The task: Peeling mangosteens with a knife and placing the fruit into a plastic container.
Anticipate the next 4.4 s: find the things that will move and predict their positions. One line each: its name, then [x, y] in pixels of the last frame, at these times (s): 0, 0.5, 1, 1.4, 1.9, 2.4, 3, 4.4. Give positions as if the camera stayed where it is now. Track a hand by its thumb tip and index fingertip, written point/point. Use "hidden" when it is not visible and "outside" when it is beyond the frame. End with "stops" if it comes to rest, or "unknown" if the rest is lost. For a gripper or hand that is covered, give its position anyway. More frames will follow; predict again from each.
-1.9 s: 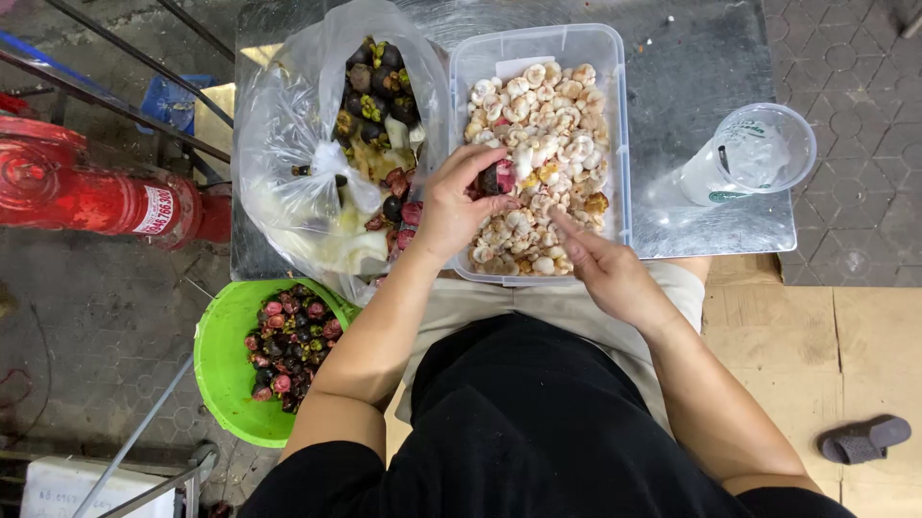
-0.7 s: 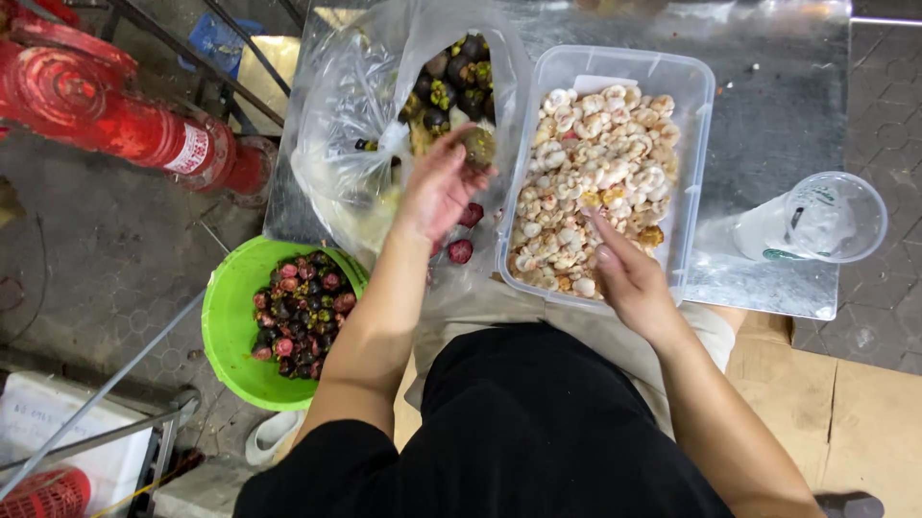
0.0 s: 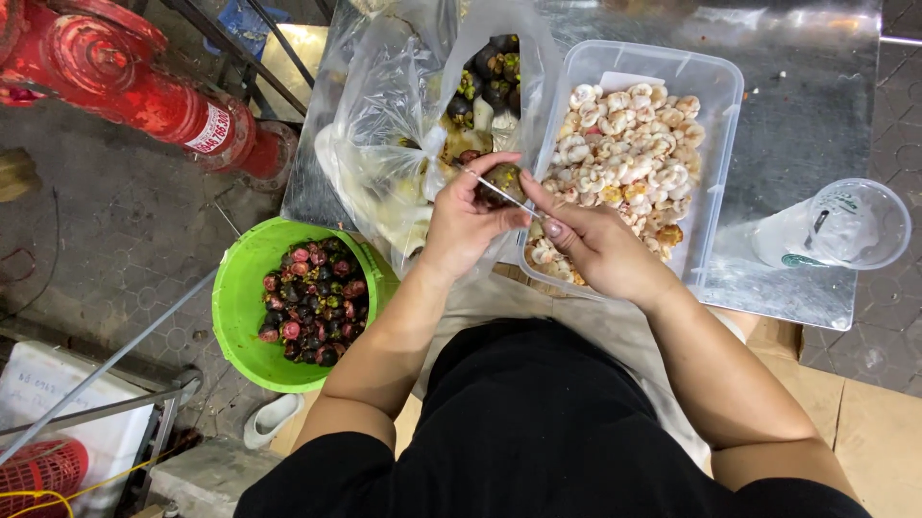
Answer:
knife with yellow handle: [524, 209] [489, 175] [479, 183] [507, 190] [574, 215] [656, 235] [655, 235] [661, 248]
mangosteen: [500, 184] [466, 183] [440, 196] [427, 173] [511, 164] [581, 162] [608, 181] [556, 168]
left hand: [530, 219]/[516, 158] [497, 188]/[461, 156] [453, 211]/[433, 174] [418, 180]/[429, 145] [533, 186]/[523, 141] [593, 189]/[600, 143] [614, 214]/[637, 163] [575, 194]/[574, 147]
right hand: [544, 229]/[526, 180] [509, 207]/[490, 163] [491, 195]/[477, 164] [513, 210]/[497, 166] [589, 245]/[571, 207] [655, 261]/[655, 218] [658, 264]/[650, 227] [663, 272]/[662, 230]

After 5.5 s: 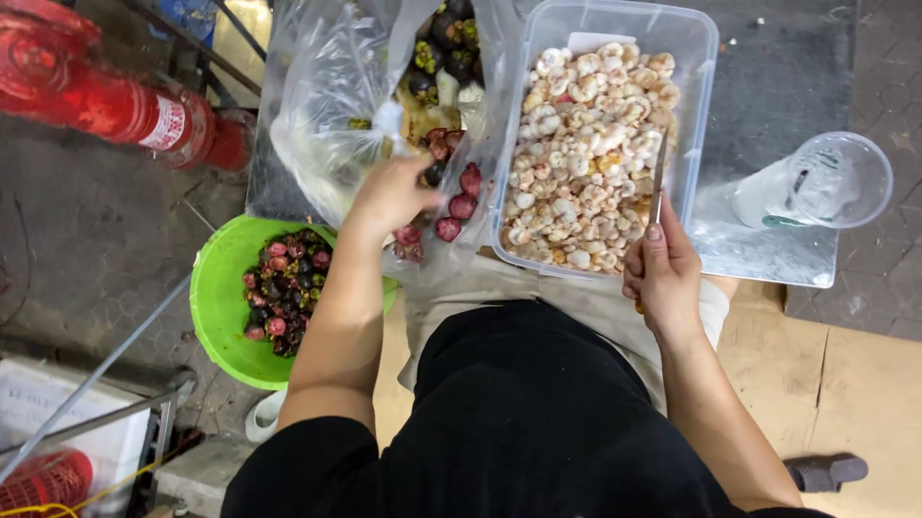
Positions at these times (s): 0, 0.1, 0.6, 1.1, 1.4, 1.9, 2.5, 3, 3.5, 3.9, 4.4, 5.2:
knife with yellow handle: [655, 209] [652, 207] [666, 212] [611, 196] [461, 188] [465, 201] [448, 206] [434, 197] [434, 187] [425, 166] [443, 187] [566, 173]
mangosteen: hidden hidden hidden [411, 96] [426, 151] [431, 172] [413, 185] [409, 180] [409, 178] [408, 179] [387, 198] [436, 171]
left hand: [441, 197]/[431, 156] [452, 144]/[455, 124] [489, 155]/[504, 119] [426, 114]/[405, 85] [405, 161]/[420, 133] [451, 205]/[443, 143] [462, 208]/[424, 154] [429, 202]/[432, 162] [446, 183]/[415, 155] [434, 172]/[403, 159] [382, 219]/[381, 151] [427, 178]/[439, 162]
right hand: [651, 227]/[657, 191] [649, 225]/[650, 190] [662, 231]/[658, 199] [608, 217]/[610, 172] [475, 211]/[461, 158] [479, 221]/[457, 170] [463, 227]/[442, 183] [452, 220]/[427, 178] [450, 205]/[431, 165] [436, 198]/[432, 161] [446, 207]/[434, 167] [552, 193]/[565, 141]

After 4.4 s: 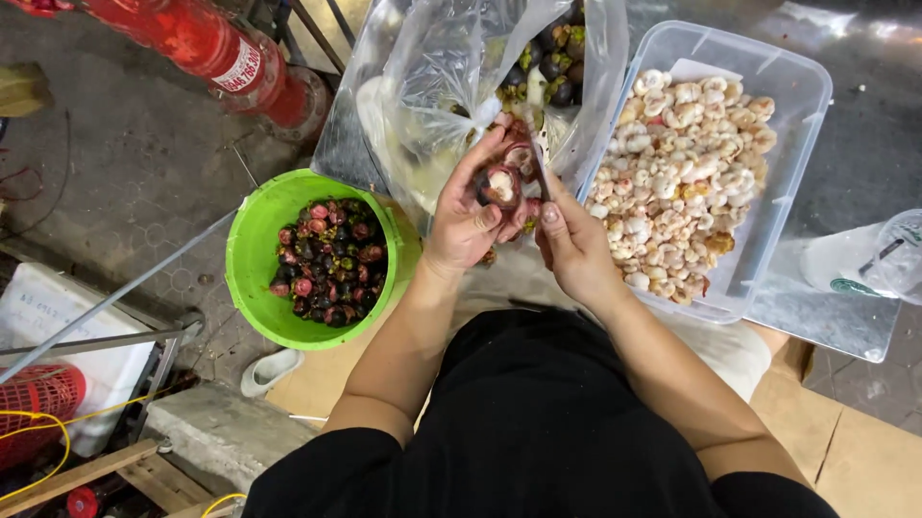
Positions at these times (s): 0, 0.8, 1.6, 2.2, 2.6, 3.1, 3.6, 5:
knife with yellow handle: [545, 187] [669, 202] [676, 223] [685, 215] [577, 188] [581, 203] [559, 190] [589, 193]
mangosteen: [498, 186] [518, 168] hidden hidden hidden hidden hidden hidden
mangosteen: hidden hidden hidden [561, 88] [563, 156] [559, 171] [525, 174] [497, 162]
left hand: [492, 206]/[501, 137] [507, 173]/[524, 160] [541, 128]/[559, 105] [572, 107]/[548, 68] [558, 181]/[564, 128] [578, 212]/[576, 148] [546, 191]/[524, 147] [515, 186]/[504, 134]
right hand: [544, 208]/[538, 164] [652, 219]/[674, 169] [666, 244]/[684, 195] [695, 239]/[711, 191] [593, 209]/[587, 151] [597, 229]/[596, 167] [569, 210]/[562, 154] [589, 213]/[587, 154]

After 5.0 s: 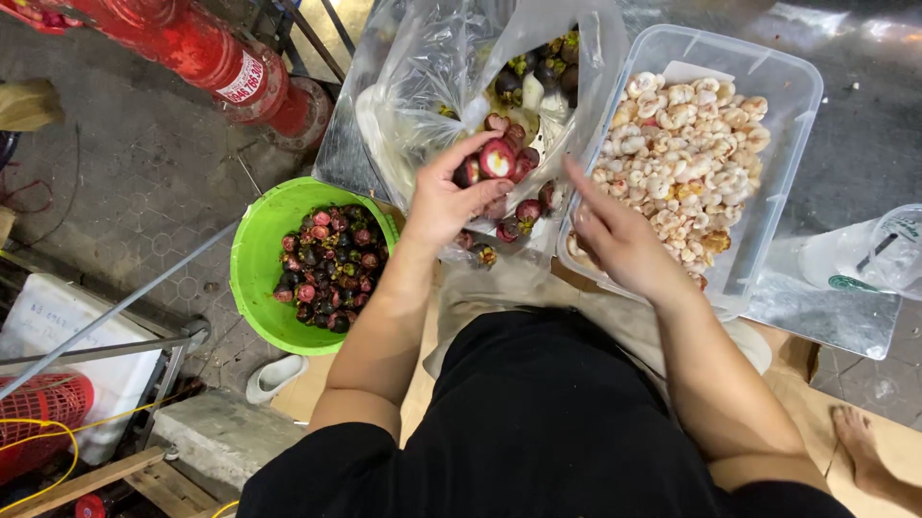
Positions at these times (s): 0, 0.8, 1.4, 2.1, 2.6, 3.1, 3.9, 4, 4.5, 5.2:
knife with yellow handle: [576, 190] [690, 245] [702, 257] [622, 228] [605, 209] [662, 233] [690, 276] [692, 278] [751, 294] [711, 275]
mangosteen: [487, 163] [624, 167] [656, 184] [508, 143] [542, 151] [630, 166] [531, 137] hidden hidden hidden
left hand: [505, 186]/[494, 135] [637, 198]/[646, 152] [660, 213]/[681, 169] [520, 175]/[521, 121] [549, 184]/[559, 127] [650, 194]/[653, 149] [558, 152]/[537, 123] [500, 189]/[484, 144] [571, 143]/[582, 111] [547, 108]/[536, 83]
right hand: [576, 209]/[573, 152] [681, 265]/[681, 221] [704, 281]/[699, 242] [628, 258]/[621, 215] [619, 252]/[611, 212] [654, 264]/[654, 225] [696, 280]/[682, 248] [695, 290]/[690, 248] [742, 312]/[759, 272] [704, 294]/[719, 255]

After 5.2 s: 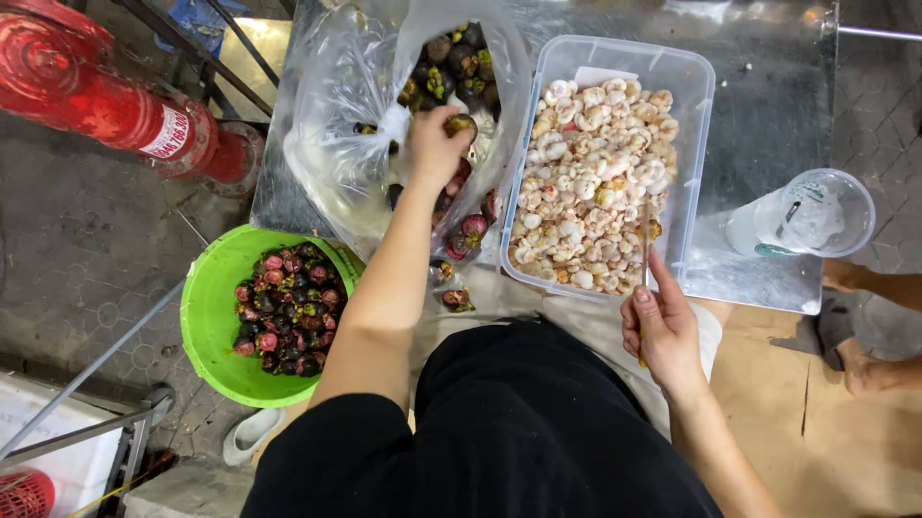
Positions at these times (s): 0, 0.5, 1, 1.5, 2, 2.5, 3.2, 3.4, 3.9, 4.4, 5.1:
knife with yellow handle: [645, 273] [509, 200] [499, 213] [472, 190] [438, 191] [427, 194] [439, 183] [444, 172] [452, 158] [452, 176] [541, 188]
mangosteen: [460, 128] [479, 174] [472, 190] [444, 184] [412, 188] [399, 194] [405, 191] [405, 187] [411, 208] [388, 198] [472, 186]
left hand: [471, 134]/[457, 111] [465, 192]/[474, 148] [496, 220]/[486, 164] [481, 197]/[444, 154] [435, 192]/[408, 158] [409, 201]/[407, 160] [412, 196]/[405, 161] [400, 202]/[415, 167] [388, 168]/[420, 171] [368, 170]/[375, 159] [470, 147]/[480, 148]
right hand: [642, 293]/[650, 253] [528, 226]/[516, 173] [517, 233]/[499, 178] [488, 222]/[471, 177] [453, 205]/[436, 166] [439, 205]/[418, 171] [454, 191]/[434, 159] [456, 179]/[432, 150] [459, 170]/[439, 152] [474, 205]/[452, 173] [563, 227]/[544, 190]

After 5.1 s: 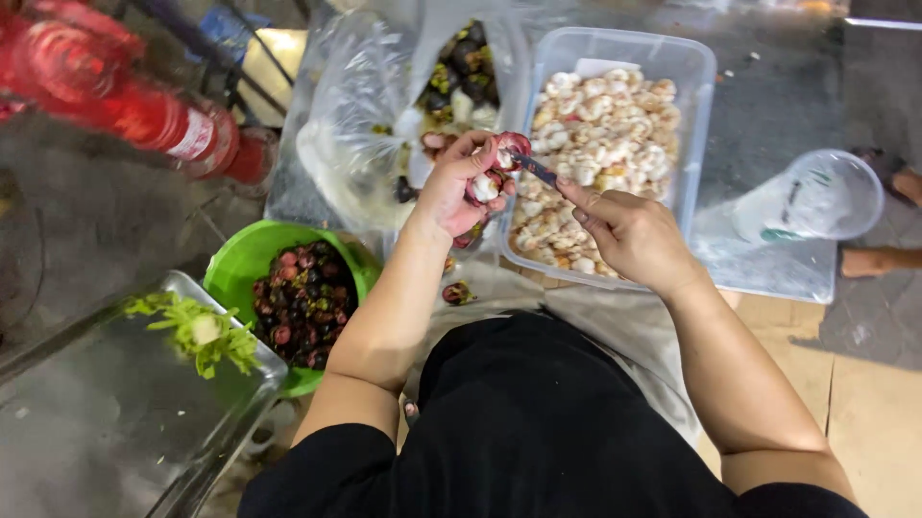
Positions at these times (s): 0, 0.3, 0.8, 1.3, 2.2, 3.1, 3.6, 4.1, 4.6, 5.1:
knife with yellow handle: [555, 180] [627, 197] [659, 201] [646, 199] [663, 207] [647, 210] [644, 207] [661, 222] [657, 225] [587, 225]
mangosteen: [488, 180] [546, 174] [576, 171] [576, 175] [592, 161] [602, 150] [604, 152] [600, 149] [494, 141] [499, 171]
left hand: [486, 142]/[496, 143] [556, 142]/[557, 140] [584, 141]/[590, 130] [590, 146]/[589, 144] [601, 146]/[589, 139] [613, 177]/[609, 134] [615, 179]/[611, 137] [614, 176]/[603, 134] [509, 154]/[491, 116] [478, 122]/[502, 149]
right hand: [577, 219]/[557, 182] [649, 239]/[637, 203] [667, 235]/[664, 198] [658, 237]/[650, 203] [666, 238]/[664, 206] [655, 244]/[652, 211] [650, 244]/[647, 211] [660, 244]/[657, 212] [651, 251]/[646, 217] [606, 261]/[593, 223]

